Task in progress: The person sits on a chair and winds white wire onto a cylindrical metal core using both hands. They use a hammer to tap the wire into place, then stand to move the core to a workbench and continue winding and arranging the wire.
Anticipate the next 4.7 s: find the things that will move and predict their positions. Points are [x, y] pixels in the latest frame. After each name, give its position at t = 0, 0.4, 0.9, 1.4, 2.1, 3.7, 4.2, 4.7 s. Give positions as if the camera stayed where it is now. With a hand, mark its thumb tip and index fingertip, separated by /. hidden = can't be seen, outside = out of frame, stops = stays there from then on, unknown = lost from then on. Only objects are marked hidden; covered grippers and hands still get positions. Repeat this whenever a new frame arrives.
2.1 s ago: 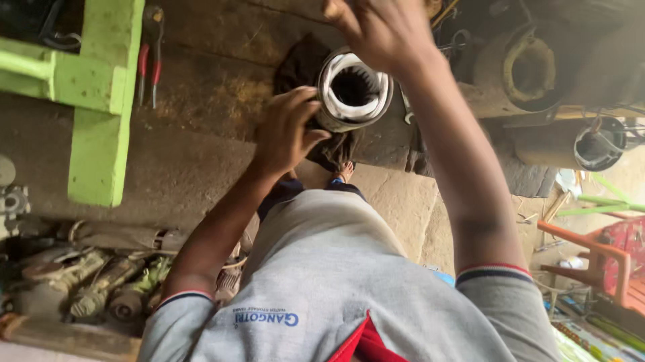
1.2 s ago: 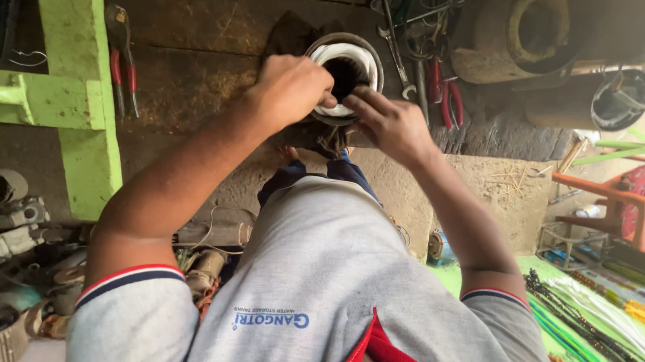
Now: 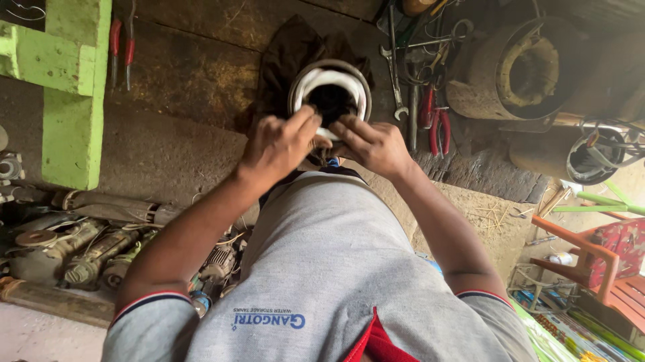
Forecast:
left hand: [329, 142]/[313, 118] [322, 129]/[313, 122] [322, 120]/[321, 107] [316, 122]/[318, 103] [324, 135]/[319, 107] [300, 80]/[257, 31] [251, 82]/[239, 57] [321, 138]/[314, 98]
right hand: [333, 153]/[332, 124] [334, 150]/[335, 121] [331, 133]/[331, 115] [328, 142]/[332, 109] [335, 144]/[335, 111] unknown

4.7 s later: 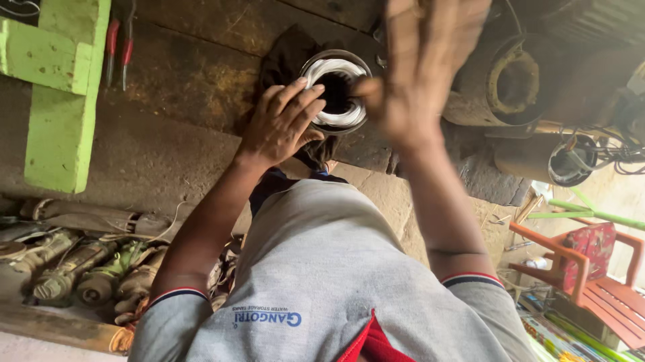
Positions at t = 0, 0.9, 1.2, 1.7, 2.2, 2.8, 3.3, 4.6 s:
left hand: [324, 137]/[319, 98] [326, 133]/[317, 102] [325, 133]/[315, 105] [346, 132]/[338, 104] [346, 123]/[338, 111] [327, 136]/[323, 109] [354, 159]/[358, 150] [552, 241]/[558, 240]
right hand: [353, 73]/outside [313, 69]/[337, 6] [366, 83]/[395, 17] [422, 129]/[426, 87] [398, 156]/[403, 126] [367, 61]/[385, 13] [395, 236]/[406, 230] [472, 327]/[465, 326]

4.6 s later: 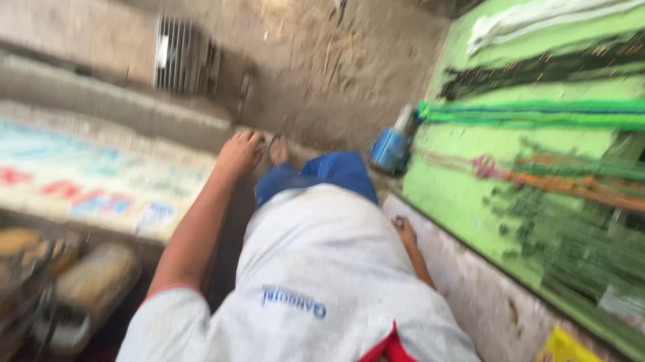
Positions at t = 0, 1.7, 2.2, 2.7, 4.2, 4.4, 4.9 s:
spool of white binding tape: hidden hidden hidden hidden [393, 89] [366, 179] [247, 339]
dark-handled metal scissors: hidden outside [342, 3] [343, 0] [393, 121] [381, 196] [273, 347]
left hand: [257, 158]/[258, 145] [346, 2]/outside [340, 7]/outside [342, 5]/outside [393, 109]/[386, 112] [372, 193]/[370, 194] [266, 341]/[268, 337]

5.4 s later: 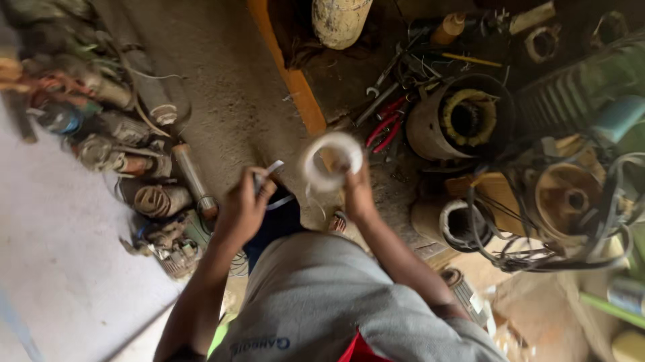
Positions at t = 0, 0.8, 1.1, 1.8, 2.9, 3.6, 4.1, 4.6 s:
spool of white binding tape: [332, 162] [277, 4] outside outside stops
dark-handled metal scissors: [262, 179] outside outside hidden hidden hidden hidden hidden
left hand: [269, 181]/[260, 173] outside outside outside outside outside outside outside
right hand: [348, 162]/[354, 141] outside outside outside outside outside outside outside

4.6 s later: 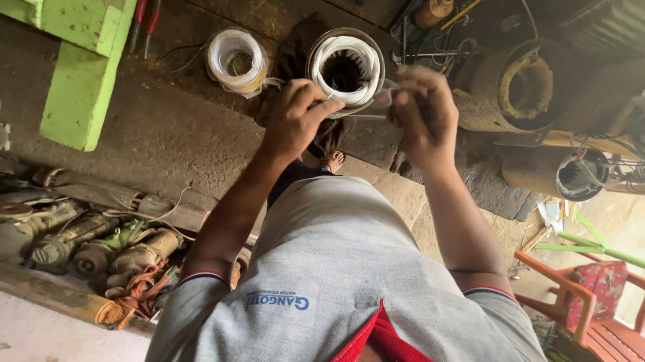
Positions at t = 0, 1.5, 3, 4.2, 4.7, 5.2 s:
left hand: [331, 109]/[341, 104] [320, 87]/[320, 82] [343, 161]/[343, 151] [284, 59]/[261, 86] [211, 40]/[202, 45] [185, 58]/[177, 48]
right hand: [394, 100]/[392, 88] [330, 129]/[326, 116] [345, 193]/[345, 172] [358, 99]/[351, 105] [390, 104]/[384, 102] [408, 127]/[410, 123]

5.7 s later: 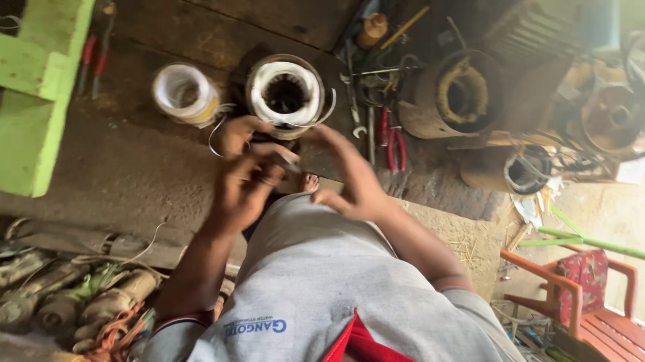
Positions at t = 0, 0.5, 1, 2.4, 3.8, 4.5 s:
dark-handled metal scissors: [285, 163] [379, 166] [328, 154] [276, 175] hidden hidden
cut strip of white binding tape: hidden hidden hidden [266, 152] [294, 49] hidden
left hand: [275, 162]/[275, 153] [295, 141]/[305, 121] [298, 132]/[308, 122] [245, 153]/[238, 156] [270, 63]/[266, 52] [269, 68]/[266, 45]
right hand: [315, 198]/[324, 136] [370, 173]/[362, 169] [326, 165]/[318, 158] [280, 187]/[285, 184] [304, 55]/[300, 45] [291, 62]/[281, 45]

